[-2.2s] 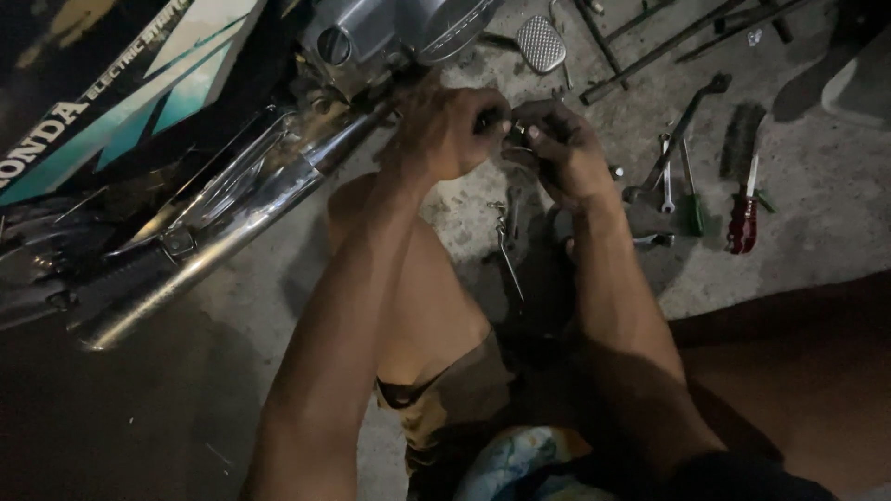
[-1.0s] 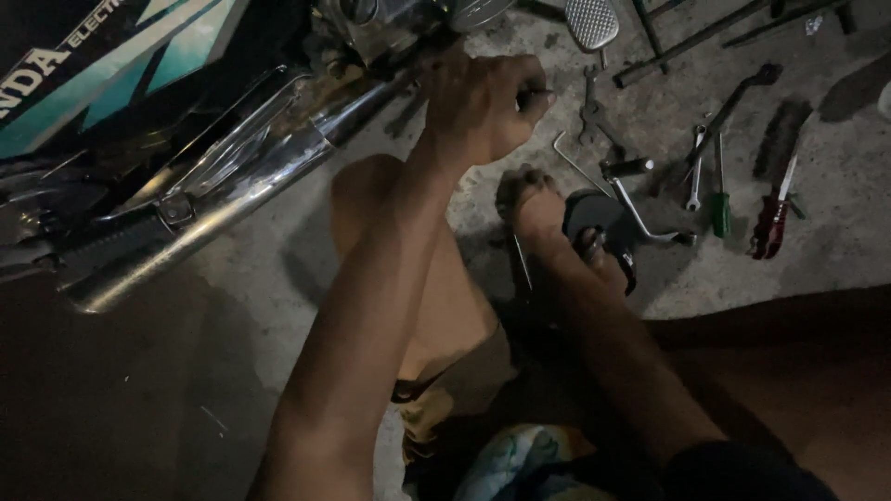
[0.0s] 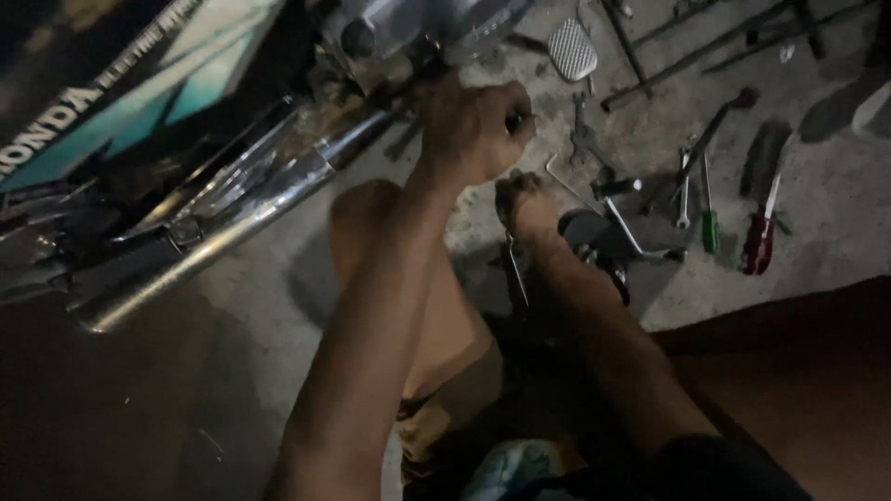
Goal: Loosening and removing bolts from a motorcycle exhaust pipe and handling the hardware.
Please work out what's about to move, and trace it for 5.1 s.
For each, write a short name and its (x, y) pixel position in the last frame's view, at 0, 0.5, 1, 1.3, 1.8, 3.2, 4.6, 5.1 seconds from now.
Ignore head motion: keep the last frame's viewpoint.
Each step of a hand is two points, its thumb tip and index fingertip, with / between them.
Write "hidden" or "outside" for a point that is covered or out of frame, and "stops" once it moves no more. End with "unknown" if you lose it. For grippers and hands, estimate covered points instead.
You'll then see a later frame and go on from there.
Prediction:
small metal bolt: (528, 118) (518, 136) (520, 130) (516, 131) (518, 125) (508, 138) (509, 130) (504, 142)
left hand: (525, 121)/(515, 110) (520, 129)/(526, 98) (514, 135)/(517, 116) (509, 133)/(514, 116) (504, 130)/(508, 115) (508, 132)/(508, 126) (503, 138)/(505, 123) (499, 144)/(503, 133)
right hand: (505, 205)/(505, 190) (525, 146)/(528, 136) (533, 142)/(547, 124) (536, 127)/(533, 130) (534, 129)/(537, 119) (519, 146)/(507, 144) (519, 149)/(514, 152) (520, 147)/(514, 156)

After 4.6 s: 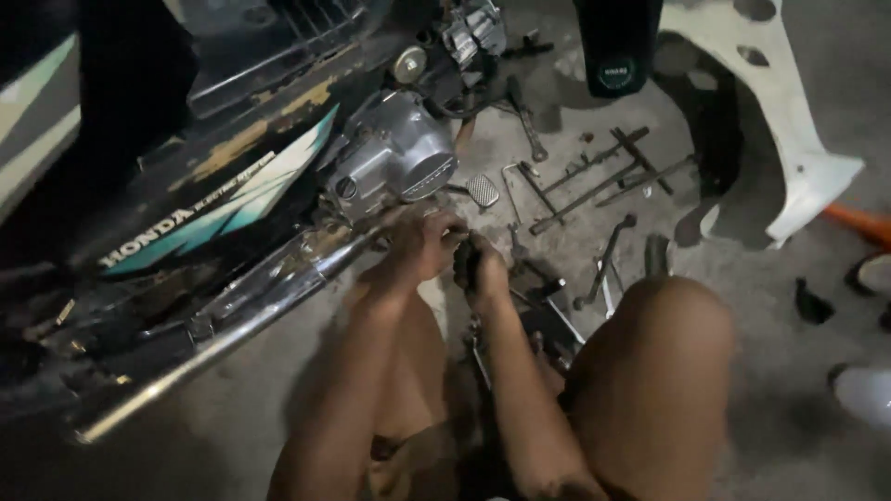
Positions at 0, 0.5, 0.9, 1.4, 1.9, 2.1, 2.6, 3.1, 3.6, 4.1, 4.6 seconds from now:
small metal bolt: (462, 234) (459, 242) (457, 245) (454, 250) (450, 255) (456, 251) (462, 237) (458, 248) (460, 251) (467, 258) (459, 251)
left hand: (458, 239)/(459, 230) (456, 244)/(459, 237) (448, 242)/(454, 232) (439, 246)/(439, 236) (450, 258)/(447, 245) (451, 246)/(451, 245) (450, 245)/(449, 240) (452, 249)/(451, 241) (455, 255)/(455, 249) (460, 261)/(460, 251) (456, 256)/(456, 245)
right hand: (470, 246)/(467, 249) (470, 244)/(467, 250) (479, 246)/(477, 242) (445, 243)/(450, 238) (449, 258)/(456, 251) (453, 256)/(457, 247) (475, 245)/(477, 236) (471, 251)/(467, 243) (467, 253)/(466, 243) (483, 241)/(474, 248) (466, 255)/(471, 251)

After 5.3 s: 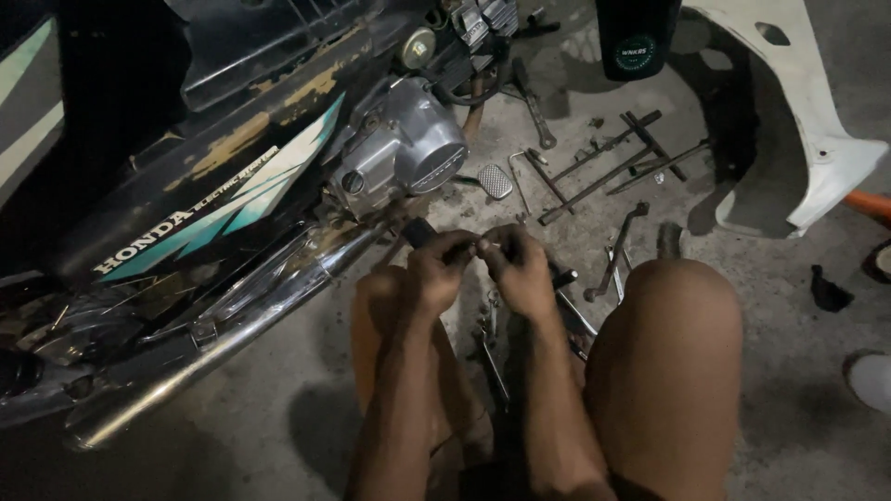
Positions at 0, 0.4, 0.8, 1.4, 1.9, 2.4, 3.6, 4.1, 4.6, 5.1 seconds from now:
left hand: (477, 249)/(477, 241) (475, 251)/(474, 241) (474, 249)/(469, 232) (487, 245)/(479, 228) (495, 248)/(486, 232) (491, 246)/(482, 229) (491, 243)/(483, 228) (489, 242)/(481, 227) (486, 241)/(477, 226) (477, 240)/(469, 224)
right hand: (491, 242)/(490, 242) (489, 243)/(485, 253) (488, 235)/(492, 245) (488, 239)/(509, 211) (492, 234)/(521, 208) (494, 235)/(524, 209) (500, 231)/(520, 215) (509, 221)/(513, 224) (511, 227)/(506, 223) (502, 227)/(504, 229)

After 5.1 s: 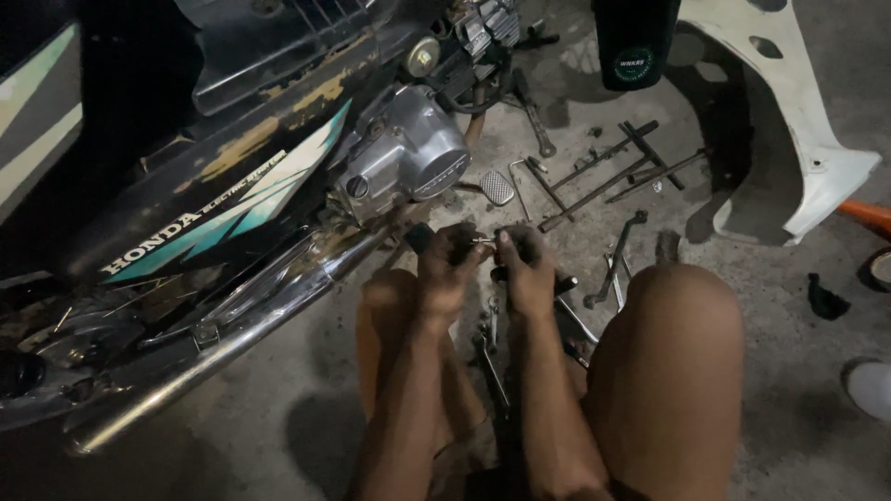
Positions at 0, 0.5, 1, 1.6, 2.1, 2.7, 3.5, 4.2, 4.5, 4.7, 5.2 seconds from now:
left hand: (478, 245)/(470, 229) (474, 245)/(469, 232) (481, 251)/(476, 243) (475, 257)/(472, 256) (479, 254)/(477, 251) (475, 252)/(473, 252) (469, 251)/(470, 246) (466, 250)/(467, 248) (464, 250)/(465, 249) (465, 250)/(465, 247) (461, 243)/(454, 229)
right hand: (502, 232)/(504, 234) (491, 239)/(495, 243) (491, 240)/(492, 241) (495, 257)/(489, 247) (498, 255)/(492, 243) (494, 255)/(490, 251) (488, 252)/(488, 247) stops

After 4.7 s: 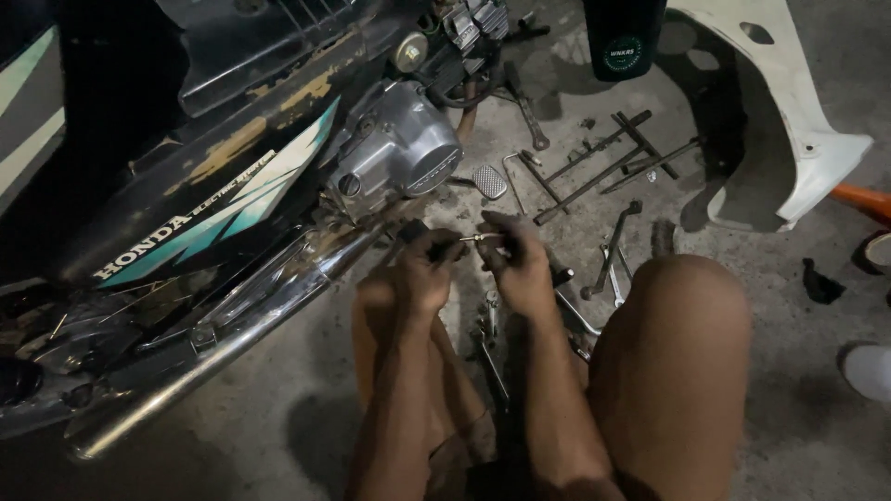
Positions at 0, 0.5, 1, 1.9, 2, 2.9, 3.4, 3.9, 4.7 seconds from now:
small metal bolt: (476, 238) (470, 239) (468, 240) (535, 141) (548, 122) hidden hidden hidden hidden
left hand: (461, 245)/(461, 241) (455, 238)/(449, 223) (467, 244)/(449, 226) (467, 215)/(461, 212) (476, 217)/(470, 217) (495, 205)/(477, 213) (495, 198)/(481, 206) (496, 202)/(483, 210) (496, 205)/(480, 215)
right hand: (485, 245)/(486, 234) (484, 243)/(482, 238) (476, 248)/(481, 233) (549, 149)/(553, 141) (556, 128)/(559, 121) (511, 73)/(513, 77) (506, 77)/(506, 80) stops

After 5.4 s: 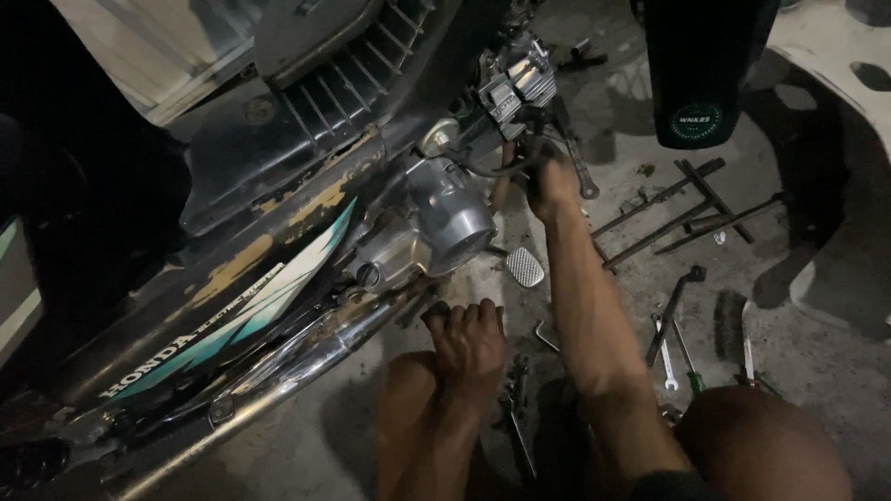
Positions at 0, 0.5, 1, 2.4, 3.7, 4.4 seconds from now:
right hand: (529, 165)/(528, 154) (529, 151)/(532, 152) (526, 148)/(530, 145) (525, 153)/(549, 133) (516, 159)/(516, 159) (525, 153)/(539, 142)

